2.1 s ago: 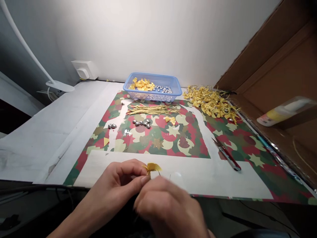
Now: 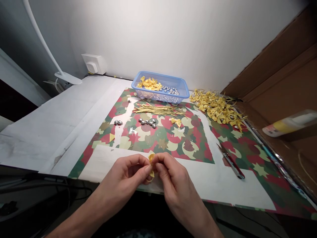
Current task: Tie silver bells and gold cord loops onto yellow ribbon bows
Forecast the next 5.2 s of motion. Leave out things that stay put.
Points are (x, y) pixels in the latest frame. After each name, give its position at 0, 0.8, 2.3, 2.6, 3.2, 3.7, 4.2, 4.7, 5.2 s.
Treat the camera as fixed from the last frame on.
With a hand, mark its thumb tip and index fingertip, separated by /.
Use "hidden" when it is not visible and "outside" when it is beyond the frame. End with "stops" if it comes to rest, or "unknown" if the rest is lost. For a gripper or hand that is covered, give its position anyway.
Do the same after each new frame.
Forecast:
yellow ribbon bow with silver bell and gold loop: (151, 165) (153, 164) (153, 171) (151, 174) (151, 175) (153, 178) (152, 182) (151, 174) (160, 171)
needle with short yellow thread: hidden hidden hidden hidden hidden hidden (165, 180) (185, 178) (182, 165)
left hand: (156, 164)/(154, 174) (156, 167)/(154, 177) (153, 161)/(148, 174) (151, 160)/(146, 173) (152, 162)/(147, 178) (151, 170)/(151, 183) (156, 173)/(146, 174) (156, 167)/(143, 168) (164, 168)/(165, 168)
right hand: (157, 162)/(151, 170) (161, 160)/(156, 168) (170, 157)/(166, 167) (169, 166)/(164, 176) (168, 178)/(151, 174) (162, 170)/(155, 178) (168, 168)/(157, 158) (192, 168)/(182, 152) (205, 146)/(201, 137)

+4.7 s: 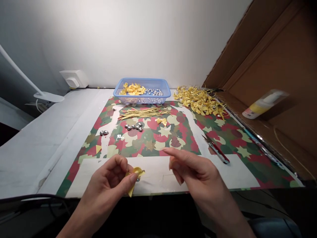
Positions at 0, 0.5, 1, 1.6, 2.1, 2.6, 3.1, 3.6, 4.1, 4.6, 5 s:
yellow ribbon bow with silver bell and gold loop: (136, 177) (147, 172) (151, 172) (147, 172) (149, 174) (145, 168) (141, 161) (142, 161) (146, 157) (145, 168) (146, 171)
red thread snips: (216, 149) (216, 149) (206, 150) (158, 178) (159, 180) (179, 147) (186, 155) stops
needle with short yellow thread: (166, 175) (167, 162) (169, 162) (163, 161) (163, 161) (162, 161) hidden hidden hidden hidden hidden
left hand: (140, 170)/(129, 174) (150, 169)/(152, 169) (152, 174)/(151, 168) (147, 172)/(146, 165) (149, 176)/(149, 168) (147, 168)/(144, 154) (141, 162)/(141, 148) (136, 164)/(138, 146) (131, 162)/(130, 152) (134, 167)/(134, 153) (130, 157)/(134, 147)
right hand: (174, 163)/(159, 150) (188, 140)/(185, 132) (210, 153)/(202, 151) (162, 184)/(155, 189) (161, 182)/(152, 185) (181, 152)/(180, 142) (160, 158)/(153, 155) (147, 162)/(143, 165) (150, 160)/(147, 158) (155, 152)/(143, 151) (149, 165)/(148, 151)

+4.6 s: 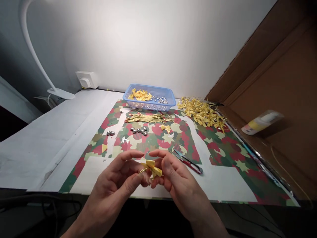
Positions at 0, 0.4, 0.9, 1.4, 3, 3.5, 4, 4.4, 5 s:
yellow ribbon bow with silver bell and gold loop: (153, 169) (155, 172) (169, 165) (186, 141) (218, 125) hidden hidden hidden hidden
red thread snips: (188, 162) (188, 162) (188, 162) (188, 162) (188, 162) (188, 162) (188, 162) (189, 153) (197, 155)
left hand: (144, 168)/(143, 155) (142, 158)/(144, 149) (157, 158)/(159, 146) (177, 127)/(182, 128) unknown
right hand: (163, 156)/(151, 154) (159, 166)/(157, 154) (179, 156)/(168, 149) (182, 146)/(177, 149) (224, 117)/(220, 118) unknown

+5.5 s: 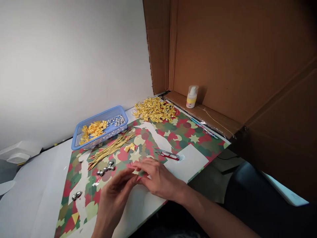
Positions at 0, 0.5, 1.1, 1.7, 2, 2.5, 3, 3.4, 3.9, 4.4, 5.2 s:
needle with short yellow thread: hidden (134, 177) (129, 174) (130, 182) (129, 183) (130, 179) (131, 183) (127, 183) (128, 185) (129, 177) (129, 173)
left hand: (135, 176)/(133, 172) (123, 175)/(124, 179) (116, 178)/(119, 177) (138, 185)/(140, 195) (137, 190)/(138, 195) (135, 185)/(138, 193) (134, 189)/(133, 194) (127, 187)/(125, 193) (123, 188)/(122, 191) (116, 182)/(118, 190) (128, 175)/(132, 178)
right hand: (141, 174)/(134, 168) (144, 167)/(143, 176) (134, 167)/(138, 173) (123, 164)/(129, 169) (120, 166)/(126, 170) (120, 165)/(126, 168) (124, 168)/(123, 172) (137, 178)/(128, 185) (143, 178)/(133, 186) (142, 161)/(141, 166) (131, 170)/(130, 175)

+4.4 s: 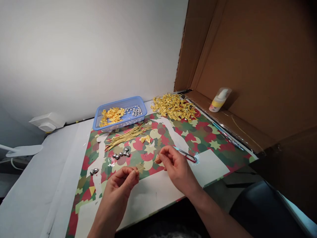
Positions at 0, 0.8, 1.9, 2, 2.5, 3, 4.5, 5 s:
needle with short yellow thread: (148, 167) (152, 164) (169, 147) (169, 142) (226, 134) hidden hidden hidden
long yellow thread: (244, 132) (244, 132) (244, 132) (244, 132) (244, 132) (244, 132) (244, 132) (241, 125)
left hand: (136, 168)/(135, 176) (152, 165)/(154, 168) (150, 144)/(148, 142) (156, 140)/(154, 140) (227, 127)/(225, 128) (307, 204)/(310, 215) (235, 195)/(261, 203) (244, 204)/(256, 204)
right hand: (161, 154)/(160, 159) (154, 161)/(153, 166) (196, 154)/(198, 161) (229, 148)/(225, 156) outside outside unknown

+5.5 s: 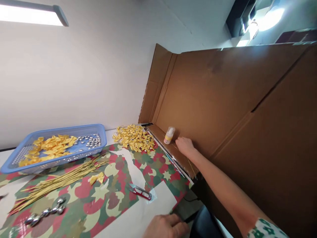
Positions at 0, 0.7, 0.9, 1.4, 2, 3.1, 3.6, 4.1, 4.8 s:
long yellow thread: (190, 163) outside outside hidden hidden outside outside outside outside
left hand: (188, 236)/(191, 234) (149, 220)/(149, 228) outside outside/(93, 229) unknown
right hand: (172, 146)/(173, 141) (158, 166)/(159, 166) (150, 172)/(155, 169) unknown

